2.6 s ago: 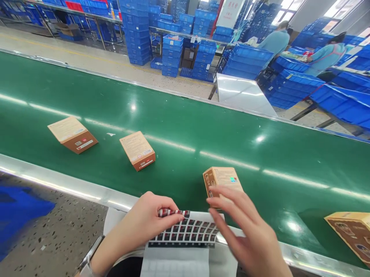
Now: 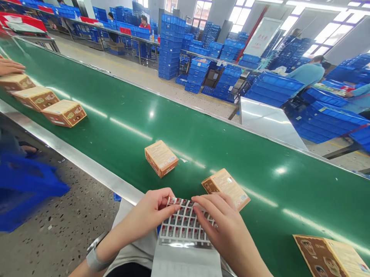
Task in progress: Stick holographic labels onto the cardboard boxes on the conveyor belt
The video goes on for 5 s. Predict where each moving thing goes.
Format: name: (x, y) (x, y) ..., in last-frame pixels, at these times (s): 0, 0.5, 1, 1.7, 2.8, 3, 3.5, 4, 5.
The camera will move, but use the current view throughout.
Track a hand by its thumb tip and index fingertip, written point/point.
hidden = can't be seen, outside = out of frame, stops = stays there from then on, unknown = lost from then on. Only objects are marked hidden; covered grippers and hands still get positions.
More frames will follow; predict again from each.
sheet of holographic labels: (184, 223) (183, 221) (194, 228) (205, 243) (194, 244) (196, 245) (192, 237) (190, 233) (166, 216)
small holographic label: hidden hidden (191, 160) (204, 168) (236, 185) (236, 185) (236, 185) (236, 185) hidden
small holographic label: hidden hidden hidden hidden hidden hidden hidden (202, 234) (170, 143)
left hand: (185, 206)/(170, 209) (183, 198)/(173, 205) (183, 206)/(183, 211) (195, 220)/(193, 226) (192, 209)/(175, 221) (193, 211)/(175, 224) (190, 206)/(172, 220) (184, 200)/(170, 216) (146, 185)/(146, 200)
right hand: (200, 203)/(191, 202) (199, 202)/(188, 202) (193, 159)/(194, 162) (203, 164)/(212, 159) (207, 212)/(200, 209) (208, 214)/(202, 209) (207, 220)/(198, 221) (212, 242)/(204, 243) (167, 149)/(170, 145)

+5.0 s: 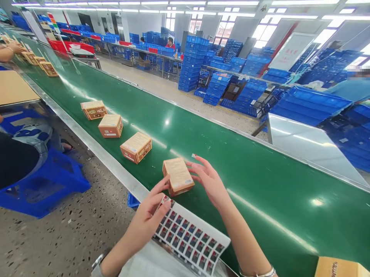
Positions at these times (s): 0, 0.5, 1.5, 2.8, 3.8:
sheet of holographic labels: (188, 237) (192, 248) (209, 266) (184, 238) outside
small holographic label: (194, 156) (196, 172) (218, 190) stops
left hand: (169, 198)/(167, 214) (186, 211)/(176, 224) (201, 225)/(187, 240) (171, 208)/(170, 220) (193, 254)/(187, 269)
right hand: (192, 162)/(192, 157) (197, 169)/(196, 176) (239, 190)/(237, 189) (230, 199)/(216, 192) (222, 195)/(218, 200)

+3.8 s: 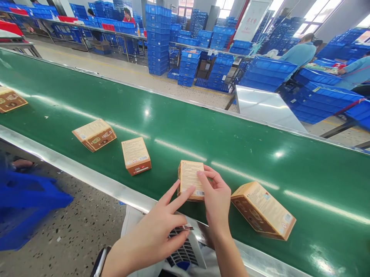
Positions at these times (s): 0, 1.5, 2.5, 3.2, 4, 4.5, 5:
sheet of holographic labels: (186, 248) (197, 242) (195, 244) (200, 225) (202, 243) (203, 246) (193, 244)
small holographic label: (200, 174) outside outside outside outside outside hidden
small holographic label: hidden hidden (203, 170) (325, 212) stops
left hand: (183, 229)/(179, 243) (188, 213)/(173, 228) (192, 212)/(180, 223) (179, 193)/(177, 200) (191, 225)/(194, 218) (195, 219)/(195, 226) (205, 216)/(199, 229)
right hand: (200, 171)/(199, 176) (204, 197)/(202, 205) (201, 166)/(203, 173) (225, 219)/(225, 197) (210, 226)/(210, 236) (215, 231)/(210, 239) (226, 226)/(215, 216)

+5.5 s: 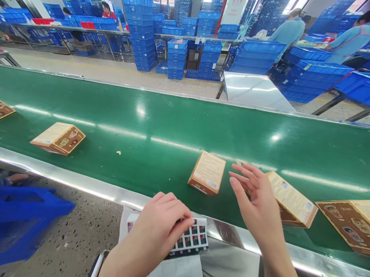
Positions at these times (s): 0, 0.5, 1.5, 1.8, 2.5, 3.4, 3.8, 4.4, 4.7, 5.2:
sheet of holographic labels: (182, 237) (192, 222) (193, 240) (192, 234) (193, 230) (200, 231) (201, 231) (192, 223) (192, 224) (191, 229)
small holographic label: (238, 164) (223, 160) (330, 189) (330, 189) (330, 189) (330, 189) (330, 189) hidden hidden hidden
small holographic label: hidden hidden hidden hidden hidden hidden hidden hidden (225, 182) (212, 180)
left hand: (189, 214)/(188, 226) (206, 210)/(204, 216) (199, 213)/(201, 224) (189, 218)/(189, 226) (188, 223)/(187, 229) (185, 219)/(181, 232) (186, 214)/(182, 230) (192, 207)/(192, 216) (190, 208)/(190, 218) (189, 221)/(188, 227)
right hand: (232, 178)/(237, 167) (224, 159)/(219, 162) (215, 219)/(212, 202) (210, 217)/(205, 206) (210, 217)/(212, 230) (222, 214)/(222, 224) (222, 214)/(222, 226) (211, 208)/(207, 193) (217, 207)/(209, 204) (221, 194)/(215, 193)

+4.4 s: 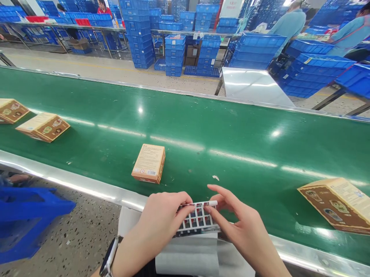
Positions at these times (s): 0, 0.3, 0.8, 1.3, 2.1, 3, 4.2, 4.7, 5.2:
sheet of holographic labels: (190, 220) (189, 221) (189, 226) (186, 231) (207, 238) (186, 228) (192, 224) (193, 227) (183, 215)
small holographic label: hidden (222, 179) (209, 177) (198, 161) (213, 168) (243, 176) (243, 176) (243, 176) hidden
small holographic label: hidden hidden hidden hidden hidden hidden (204, 180) (204, 183) (209, 168)
left hand: (189, 204)/(190, 213) (188, 205)/(188, 215) (186, 218)/(186, 225) (181, 219)/(181, 225) (203, 231)/(199, 236) (184, 215)/(186, 220) (184, 216)/(183, 220) (187, 218)/(187, 222) (170, 206)/(172, 211)
right hand: (208, 205)/(205, 190) (214, 204)/(206, 202) (218, 191)/(212, 191) (201, 157)/(197, 160) (214, 165)/(222, 163) (202, 211)/(195, 215) (206, 206)/(204, 185) (208, 208)/(204, 188) (220, 180)/(211, 172)

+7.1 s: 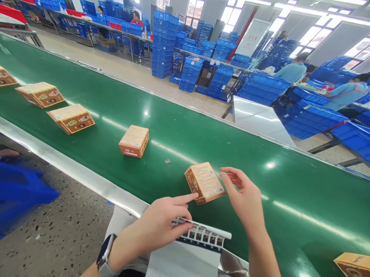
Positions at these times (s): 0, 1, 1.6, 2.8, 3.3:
sheet of holographic labels: (198, 235) (179, 226) (167, 201) (190, 218) (183, 220)
small holographic label: hidden (197, 170) (178, 146) (199, 159) (199, 159)
left hand: (189, 225)/(190, 230) (169, 215)/(170, 223) (163, 189)/(162, 196) (183, 205)/(185, 212) (180, 208)/(181, 217)
right hand: (222, 173)/(221, 172) (201, 174)/(198, 175) (179, 145)/(179, 148) (205, 154)/(212, 155) (202, 206)/(193, 202)

